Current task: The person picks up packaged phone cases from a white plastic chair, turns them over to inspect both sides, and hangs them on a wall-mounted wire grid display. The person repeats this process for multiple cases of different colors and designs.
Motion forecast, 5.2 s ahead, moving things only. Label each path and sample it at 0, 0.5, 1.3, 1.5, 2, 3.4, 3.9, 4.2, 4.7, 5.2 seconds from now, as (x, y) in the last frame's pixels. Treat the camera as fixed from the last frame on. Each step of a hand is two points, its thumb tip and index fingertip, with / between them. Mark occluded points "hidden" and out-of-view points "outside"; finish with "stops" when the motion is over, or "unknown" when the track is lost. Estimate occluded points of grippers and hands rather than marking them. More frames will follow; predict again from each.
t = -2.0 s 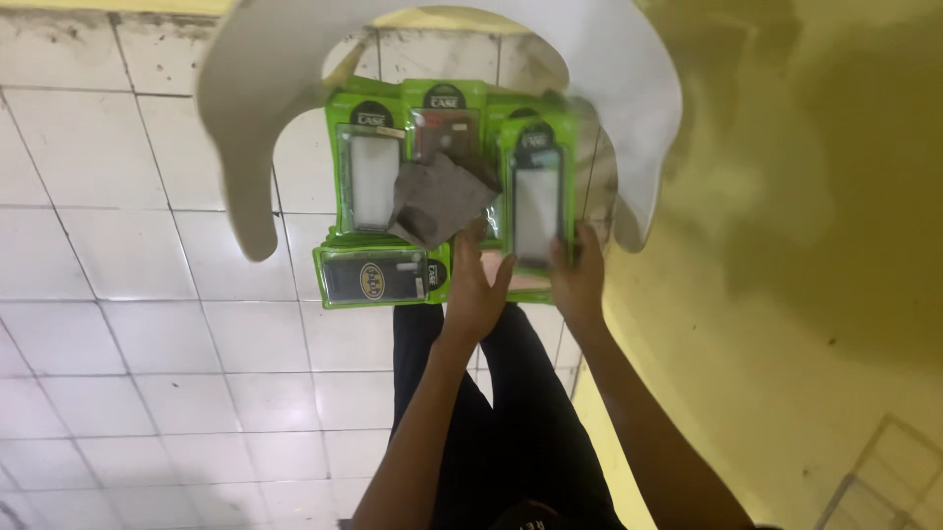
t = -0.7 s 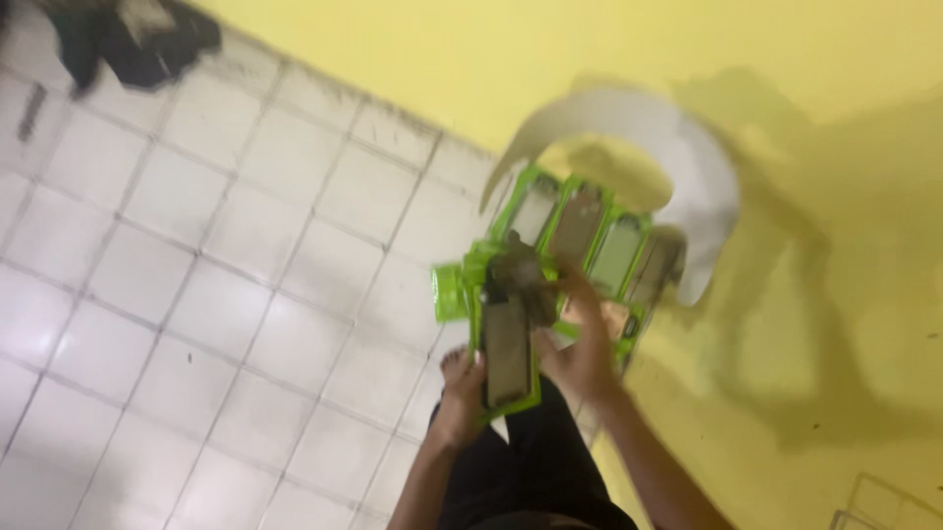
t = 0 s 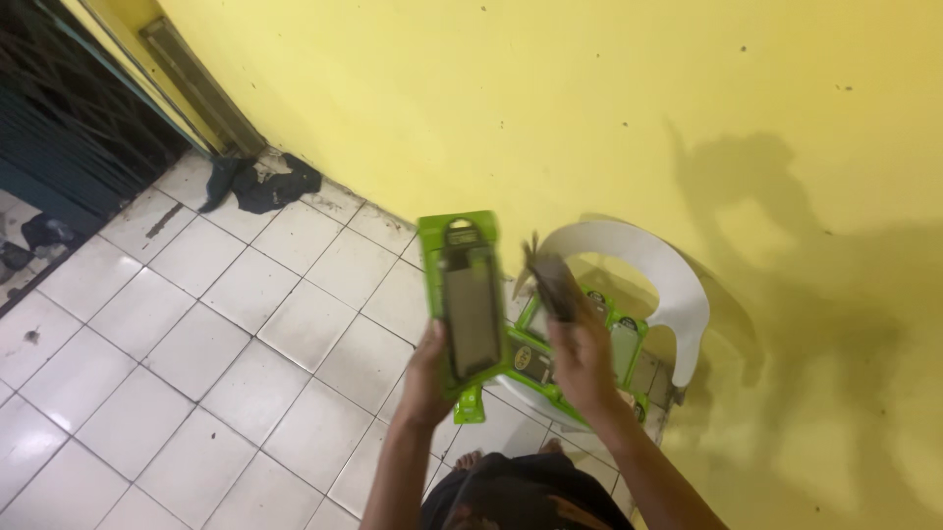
gray-brown wiping cloth: (551, 286) (529, 344) (436, 359) (467, 311) (477, 364) (582, 322) (579, 344) stops
black-edged clear phone case in green package: (467, 302) (453, 306) (419, 281) (462, 284) (446, 291) (527, 358) (508, 372) (469, 393) (326, 376) (217, 305)
left hand: (436, 317)/(467, 300) (452, 324)/(420, 280) (376, 284)/(439, 268) (415, 296)/(465, 268) (428, 264)/(420, 241) (506, 336)/(529, 344) (482, 353)/(507, 356) (434, 378)/(458, 377) (276, 362)/(277, 354) (166, 292)/(163, 300)
right hand: (549, 313)/(547, 278) (514, 356)/(510, 332) (408, 437)/(416, 342) (433, 382)/(452, 291) (454, 408)/(469, 349) (593, 336)/(594, 338) (569, 354)/(563, 357) (476, 331)/(471, 333) (319, 337)/(321, 338) (201, 276)/(201, 273)

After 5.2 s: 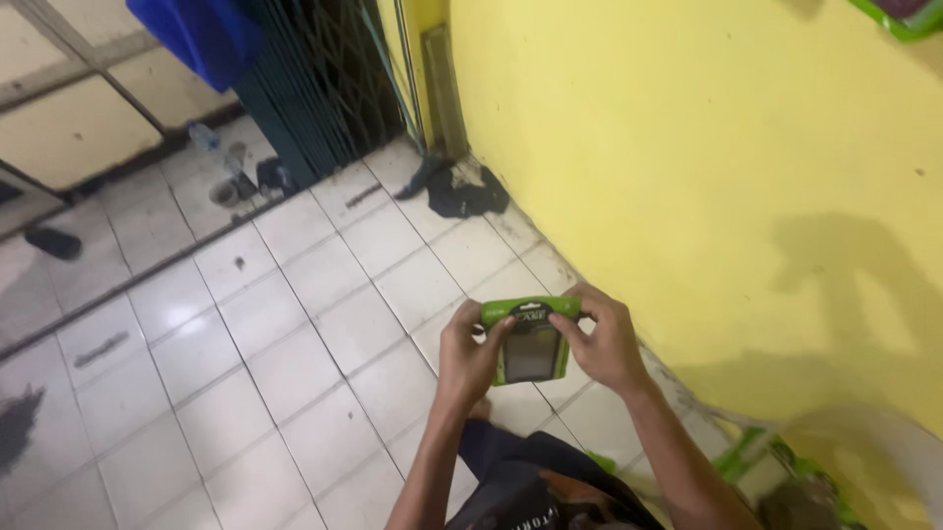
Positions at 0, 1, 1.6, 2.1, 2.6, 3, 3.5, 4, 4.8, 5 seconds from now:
black-edged clear phone case in green package: (530, 342) outside outside outside hidden hidden hidden hidden hidden hidden
left hand: (510, 320)/(498, 324) outside outside (897, 116)/outside (816, 386)/(817, 416) outside outside outside outside outside
right hand: (551, 318)/(549, 314) outside outside outside outside outside outside outside outside outside

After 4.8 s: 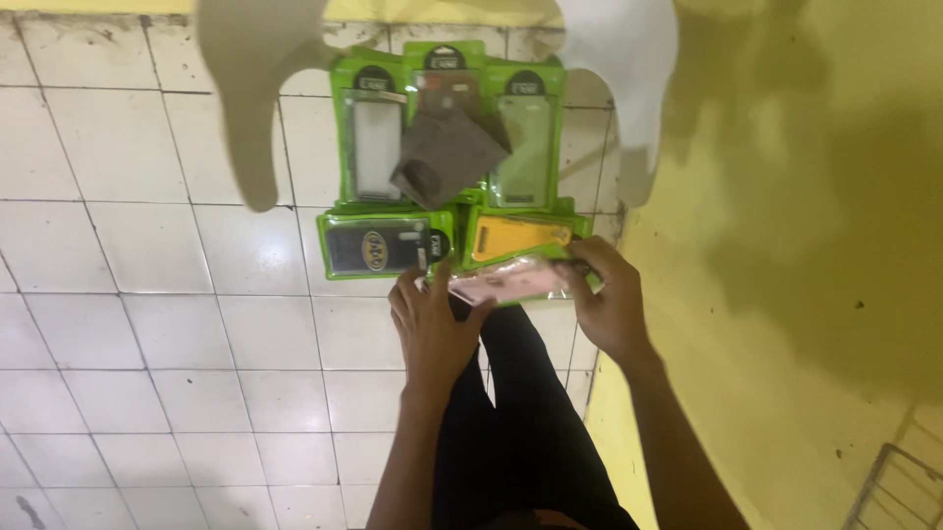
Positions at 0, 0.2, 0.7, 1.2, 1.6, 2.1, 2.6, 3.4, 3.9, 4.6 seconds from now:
gray-brown wiping cloth: (446, 158) (446, 158) (455, 177) outside outside outside outside outside outside outside
pink phone case in green package: (510, 281) (480, 300) (371, 365) (250, 490) outside outside outside outside outside outside
left hand: (487, 306)/(444, 261) (459, 337)/(449, 312) (350, 408)/(344, 363) outside/(213, 512) outside outside outside outside outside outside
right hand: (559, 267)/(565, 256) (505, 232)/(504, 210) (493, 174)/(515, 169) outside outside outside outside outside outside outside

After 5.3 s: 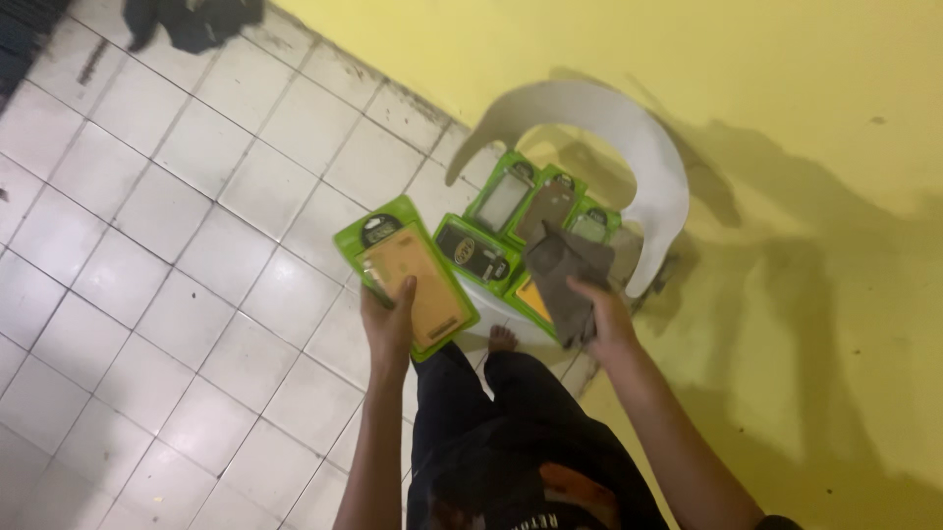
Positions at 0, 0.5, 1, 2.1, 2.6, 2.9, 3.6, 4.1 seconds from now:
gray-brown wiping cloth: (567, 275) (534, 221) (535, 235) stops
pink phone case in green package: (410, 280) (445, 264) (405, 315) outside hidden hidden hidden hidden
left hand: (410, 280)/(389, 268) (439, 271)/(428, 257) (388, 323)/(385, 300) outside unknown
right hand: (573, 279)/(565, 273) (543, 239)/(545, 234) (496, 261)/(491, 251) outside unknown

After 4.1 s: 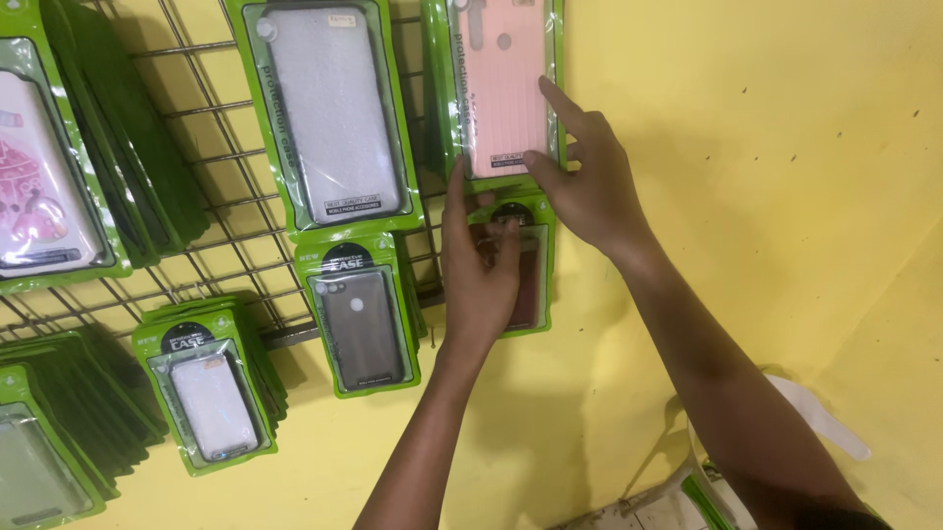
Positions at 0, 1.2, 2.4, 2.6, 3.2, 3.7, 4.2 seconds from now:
gray-brown wiping cloth: (736, 486) (736, 486) (722, 449) (716, 454) outside outside outside
left hand: (512, 226)/(458, 158) (638, 497)/(638, 466) (709, 527)/(702, 488) (711, 524)/(698, 483) outside outside outside
right hand: (528, 158)/(548, 79) (748, 501)/(742, 474) (746, 479)/(745, 443) (737, 476)/(739, 443) outside outside outside

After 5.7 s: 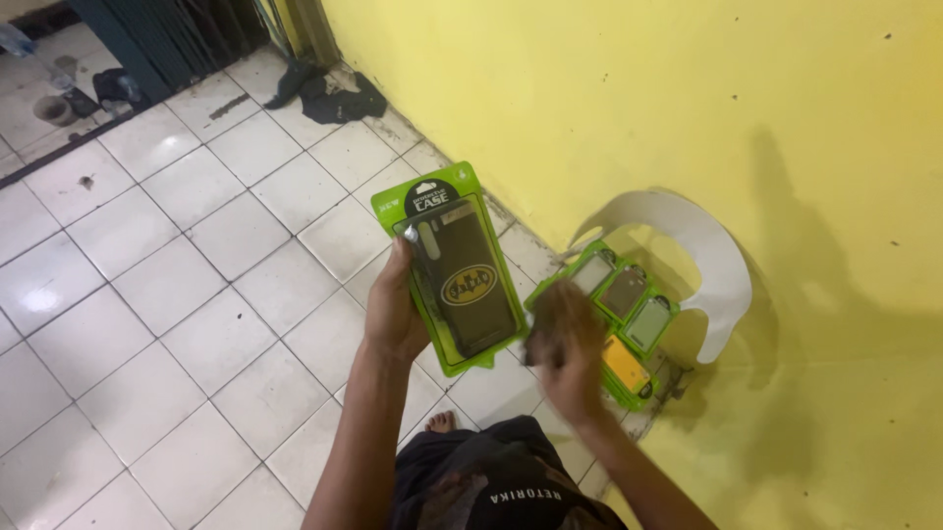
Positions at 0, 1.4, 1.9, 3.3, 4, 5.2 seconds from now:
gray-brown wiping cloth: (551, 324) (649, 279) (646, 263) hidden hidden hidden
black phone case with yellow oval logo in green package: (451, 269) (587, 268) (573, 286) (356, 112) outside outside
left hand: (397, 243)/(443, 227) (568, 237)/(587, 244) (546, 259)/(569, 267) (322, 105)/(330, 100) outside outside
right hand: (535, 324)/(546, 289) (629, 317)/(654, 283) (604, 286)/(617, 265) (391, 100)/(400, 131) outside outside

